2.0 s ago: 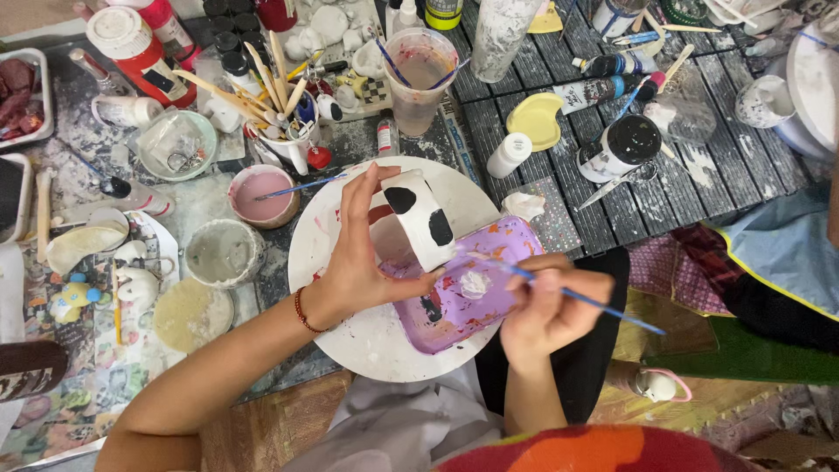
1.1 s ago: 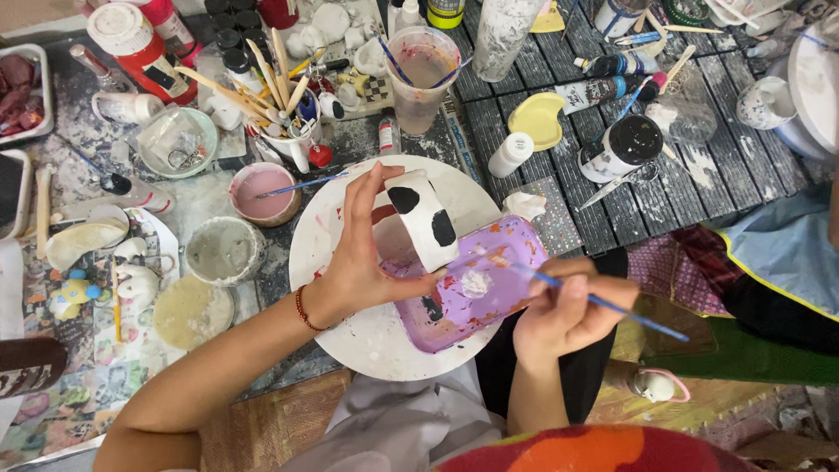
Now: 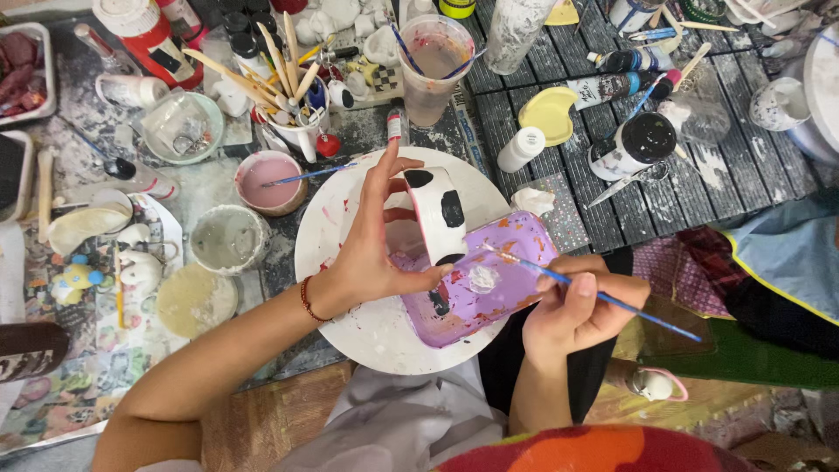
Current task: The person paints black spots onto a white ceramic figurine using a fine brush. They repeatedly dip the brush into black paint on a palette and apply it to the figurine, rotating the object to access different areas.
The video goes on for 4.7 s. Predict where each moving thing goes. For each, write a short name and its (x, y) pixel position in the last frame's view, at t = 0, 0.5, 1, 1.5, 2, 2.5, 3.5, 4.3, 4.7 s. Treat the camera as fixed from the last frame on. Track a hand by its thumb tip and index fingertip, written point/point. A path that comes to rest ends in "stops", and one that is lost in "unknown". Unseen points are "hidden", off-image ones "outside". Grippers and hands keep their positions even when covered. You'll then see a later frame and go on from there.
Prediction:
fine blue paintbrush: (593, 292) (555, 301) (567, 285) (590, 293) (563, 274) (554, 272) (554, 305) (567, 311) (568, 311)
right hand: (580, 275)/(584, 277) (543, 289)/(556, 285) (551, 272)/(559, 271) (584, 275)/(591, 277) (561, 268)/(570, 268) (548, 265)/(561, 266) (534, 288)/(560, 287) (553, 296)/(577, 296) (548, 297)/(575, 295)

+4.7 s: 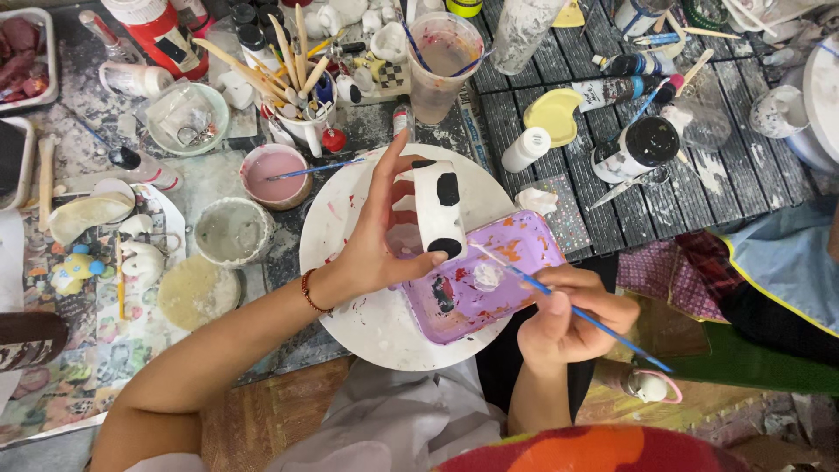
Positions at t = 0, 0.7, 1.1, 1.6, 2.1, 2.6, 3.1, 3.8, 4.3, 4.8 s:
white ceramic figurine with black spots: (438, 211) (440, 213) (444, 220) (446, 223) (446, 224) (448, 216) (440, 207) (448, 219) (460, 235) (457, 234)
fine blue paintbrush: (572, 308) (590, 290) (581, 282) (580, 276) (587, 291) (631, 282) (559, 271) (625, 287) (613, 301) (586, 355)
left hand: (444, 260)/(402, 134) (450, 270)/(405, 139) (447, 281)/(414, 153) (448, 286)/(417, 156) (447, 285)/(419, 155) (450, 277)/(415, 160) (448, 267)/(390, 140) (449, 280)/(389, 161) (454, 282)/(431, 261) (455, 274)/(430, 267)
right hand: (552, 294)/(579, 293) (584, 280)/(599, 277) (577, 273)/(589, 269) (576, 266)/(590, 263) (576, 284)/(592, 276) (623, 269)/(631, 275) (538, 262)/(545, 266) (623, 276)/(629, 281) (621, 300)/(622, 292) (580, 362)/(600, 345)

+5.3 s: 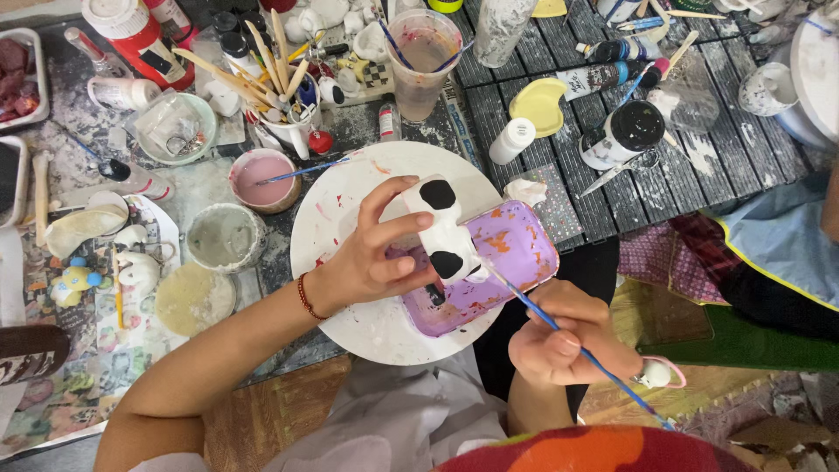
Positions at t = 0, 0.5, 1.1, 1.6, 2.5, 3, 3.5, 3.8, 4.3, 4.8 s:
fine blue paintbrush: (577, 345) (560, 337) (571, 344) (557, 340) (487, 348) (504, 350) (507, 354) (550, 351) (530, 354) (575, 322)
left hand: (444, 268)/(415, 261) (442, 271)/(416, 264) (443, 271)/(415, 264) (441, 270)/(413, 262) (442, 272)/(410, 245) stops
right hand: (565, 345)/(585, 330) (536, 327)/(566, 314) (568, 337)/(591, 334) (550, 335)/(571, 328) (501, 368)/(514, 351) (508, 374)/(528, 373) (514, 361)/(535, 352) (556, 349)/(573, 340) (530, 354)/(552, 346) (554, 315)/(565, 303)

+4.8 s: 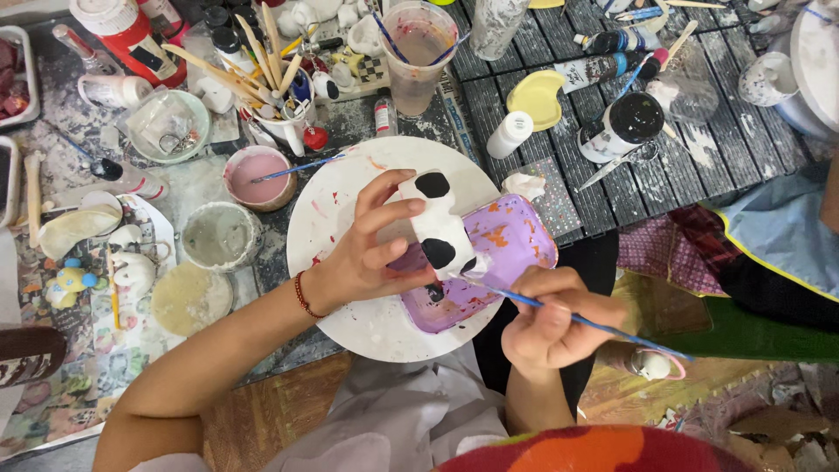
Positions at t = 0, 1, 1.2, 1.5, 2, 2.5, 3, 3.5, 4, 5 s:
fine blue paintbrush: (574, 317) (606, 319) (587, 312) (577, 323) (583, 317) (611, 290) (590, 281) (602, 280) (589, 302) (589, 297)
left hand: (442, 275)/(407, 242) (440, 280)/(404, 245) (441, 280)/(405, 242) (441, 279)/(405, 242) (441, 281)/(403, 244) (440, 283)/(405, 252) (442, 282)/(405, 256) (443, 284)/(407, 259) (444, 271)/(416, 258) (446, 268)/(416, 259)
right hand: (553, 311)/(564, 298) (598, 299)/(602, 296) (564, 301)/(579, 293) (555, 316)/(572, 302) (569, 303)/(582, 294) (611, 279)/(604, 279) (594, 264)/(590, 274) (606, 265)/(599, 278) (592, 302)/(586, 283) (586, 289)/(586, 274)

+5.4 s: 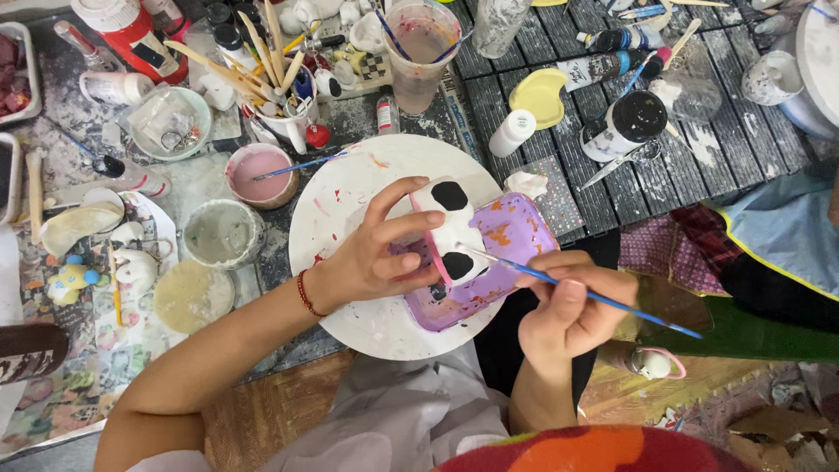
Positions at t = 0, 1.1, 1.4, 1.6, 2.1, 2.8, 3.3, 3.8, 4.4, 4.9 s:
white ceramic figurine with black spots: (451, 232) (444, 231) (445, 229) (433, 214) (418, 186) (420, 190) (433, 212) (435, 220) stops
fine blue paintbrush: (579, 290) (579, 310) (597, 322) (621, 299) (525, 276) (574, 278) (593, 283) (590, 265) (515, 247) (520, 256)
left hand: (446, 269)/(418, 257) (444, 267)/(413, 257) (444, 266)/(416, 256) (435, 256)/(400, 235) (424, 229)/(391, 204) (426, 228)/(396, 222) (429, 236)/(411, 267) (432, 242)/(398, 284) (427, 233)/(405, 292) (427, 237)/(411, 302)
right hand: (571, 281)/(576, 269) (575, 309)/(580, 289) (597, 316)/(598, 302) (626, 288)/(616, 284) (496, 262)/(510, 265) (555, 263)/(557, 267) (609, 283)/(597, 273) (569, 290)/(576, 265) (429, 277)/(489, 259) (425, 263)/(495, 261)

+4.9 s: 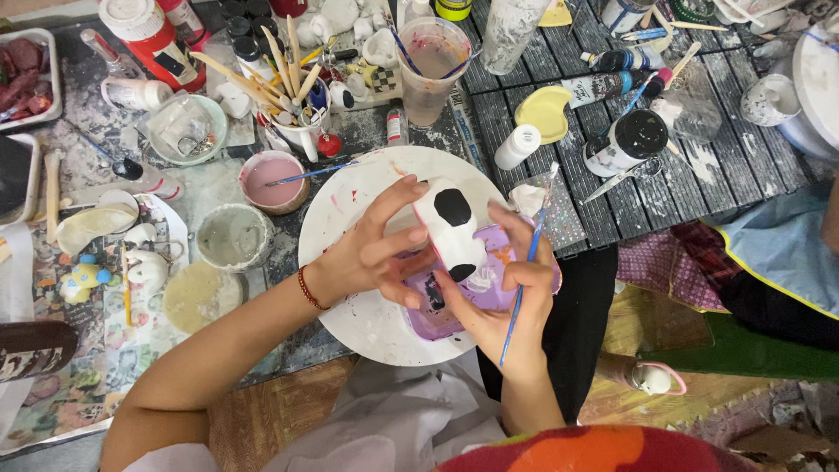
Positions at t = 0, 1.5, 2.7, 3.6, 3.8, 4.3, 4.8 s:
white ceramic figurine with black spots: (451, 231) (444, 254) (431, 238) (440, 240) (448, 243) (464, 261) (450, 255)
fine blue paintbrush: (528, 265) (538, 265) (611, 255) (484, 255) (496, 262) (559, 294) (618, 284)
left hand: (436, 245)/(422, 306) (434, 264)/(404, 315) (439, 262)/(385, 271) (441, 261)/(436, 290) (443, 278)/(437, 294) (435, 274)/(434, 322) (438, 274)/(431, 303)
right hand: (435, 270)/(504, 269) (434, 302)/(514, 275) (634, 268)/(596, 270) (428, 263)/(466, 267) (439, 263)/(477, 273) (490, 300)/(530, 274) (629, 298)/(607, 276)

